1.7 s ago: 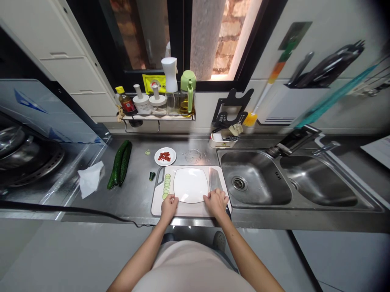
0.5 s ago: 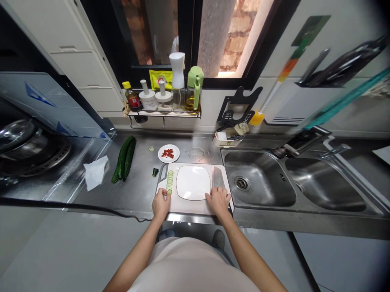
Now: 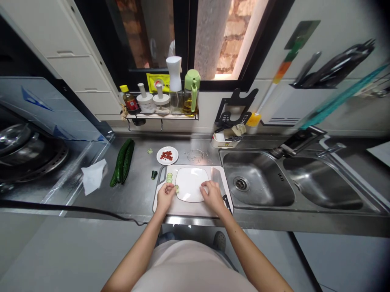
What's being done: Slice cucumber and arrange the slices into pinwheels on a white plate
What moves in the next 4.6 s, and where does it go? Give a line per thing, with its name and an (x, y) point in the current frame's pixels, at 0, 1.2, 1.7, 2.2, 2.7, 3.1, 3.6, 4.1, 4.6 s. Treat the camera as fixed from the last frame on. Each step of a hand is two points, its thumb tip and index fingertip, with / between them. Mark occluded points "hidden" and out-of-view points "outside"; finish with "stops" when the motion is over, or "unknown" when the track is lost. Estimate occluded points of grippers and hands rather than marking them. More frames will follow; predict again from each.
thin cucumber slice: (177, 189) (190, 181) (189, 176) (190, 179) (192, 183) (191, 184) hidden hidden hidden
left hand: (176, 187)/(174, 186) (189, 175)/(188, 175) (191, 178)/(187, 173) (188, 181)/(190, 175) (188, 181)/(189, 177) (189, 180)/(190, 178) (190, 177)/(191, 176) (190, 173)/(191, 172) (190, 172)/(192, 171)
right hand: (202, 187)/(200, 187) (194, 178)/(192, 180) (194, 179)/(192, 181) (194, 181)/(192, 183) (195, 184)/(193, 182) (193, 185)/(191, 183) (193, 182)/(192, 180) (194, 179)/(192, 175) (194, 178)/(193, 174)

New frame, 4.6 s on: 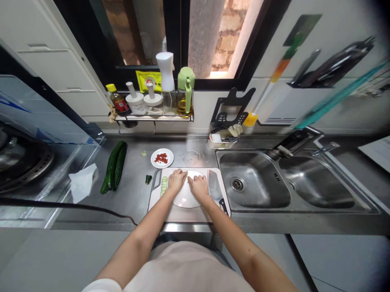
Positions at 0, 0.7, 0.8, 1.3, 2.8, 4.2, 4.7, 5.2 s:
left hand: (186, 176)/(187, 174) (186, 175)/(188, 174) (186, 175)/(187, 174) (186, 175)/(187, 173) (187, 175)/(186, 173) (188, 184)/(187, 180) (179, 201)/(180, 197) (166, 203)/(167, 200)
right hand: (190, 181)/(188, 177) (189, 181)/(188, 177) (189, 181)/(188, 177) (189, 181)/(188, 178) (189, 180)/(190, 181) (192, 191)/(191, 190) (193, 199)/(192, 200) (195, 205)/(194, 207)

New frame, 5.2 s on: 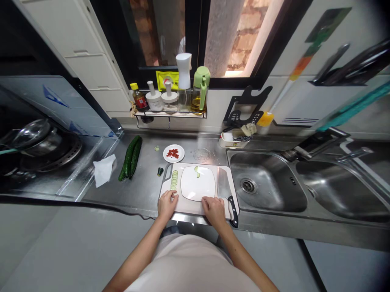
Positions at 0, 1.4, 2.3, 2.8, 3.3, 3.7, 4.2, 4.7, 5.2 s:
thin cucumber slice: (173, 191) (170, 190) (190, 189) (191, 188) (191, 187) (191, 188) (190, 186) (192, 187) (193, 184)
left hand: (176, 195)/(177, 192) (172, 190)/(172, 190) (190, 186)/(186, 185) (190, 184)/(187, 184) (191, 183)/(194, 192) (193, 187)/(190, 187) (193, 188)/(189, 182) (194, 187)/(189, 176) (193, 185)/(190, 179)
right hand: (204, 199)/(202, 202) (202, 203)/(202, 207) (195, 187)/(192, 182) (195, 186)/(192, 187) (196, 187)/(192, 187) (196, 187)/(192, 188) (195, 188)/(193, 190) (195, 187)/(194, 189) (197, 185)/(195, 184)

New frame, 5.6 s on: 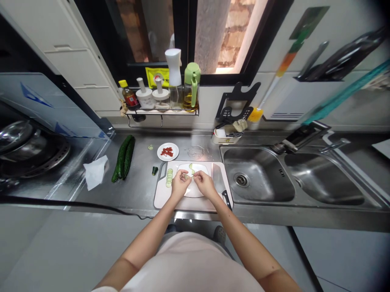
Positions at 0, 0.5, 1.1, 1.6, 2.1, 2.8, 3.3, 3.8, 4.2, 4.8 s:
thin cucumber slice: (191, 175) (191, 172) (192, 171) (192, 169) stops
left hand: (190, 178)/(188, 173) (191, 173)/(189, 170) (189, 169)/(189, 168) (188, 169)/(189, 169) (189, 168)/(188, 167) stops
right hand: (196, 177)/(193, 176) (198, 172)/(194, 171) (197, 168)/(195, 168) stops

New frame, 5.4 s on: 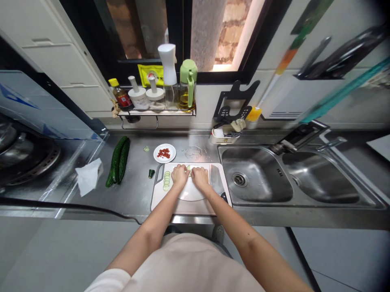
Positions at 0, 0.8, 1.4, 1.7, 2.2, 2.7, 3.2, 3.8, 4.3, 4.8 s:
thin cucumber slice: (166, 188) (166, 188) (166, 188) (166, 188) (165, 187) (168, 187) (184, 187) (188, 189) stops
left hand: (189, 170)/(186, 171) (187, 175)/(186, 176) (182, 189)/(181, 190) (166, 188)/(165, 186) (165, 188)/(162, 187) (170, 184)/(166, 184) (183, 187)/(181, 185) (184, 184)/(183, 189) (191, 184)/(189, 189) (192, 186)/(188, 188)
right hand: (193, 172)/(193, 172) (194, 177)/(194, 178) (192, 189)/(193, 191) (193, 192)/(193, 195) (194, 193)/(194, 196) (194, 192)/(193, 195) (189, 187)/(187, 185) (193, 185)/(191, 187) stops

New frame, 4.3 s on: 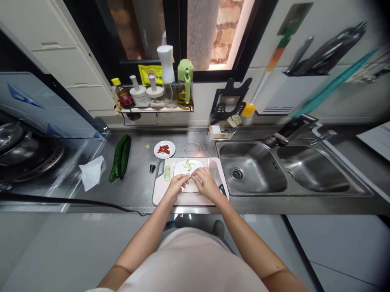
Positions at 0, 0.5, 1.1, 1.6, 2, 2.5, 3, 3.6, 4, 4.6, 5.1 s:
thin cucumber slice: (190, 178) (190, 177) (192, 176) (195, 176) (199, 177) stops
left hand: (190, 175)/(189, 180) (191, 176)/(188, 179) (193, 176)/(191, 176) (196, 176)/(194, 176) (199, 179)/(197, 178) (197, 176)/(196, 176) (197, 176)/(198, 174) (196, 182)/(201, 177) stops
right hand: (193, 176)/(191, 178) (192, 177)/(190, 178) (194, 175)/(194, 178) (198, 175)/(197, 178) (202, 176)/(202, 178) (201, 176)/(201, 176) (203, 177)/(202, 178) (201, 184)/(200, 182) (199, 186)/(198, 182) (200, 183)/(199, 181) (200, 182)/(200, 180)

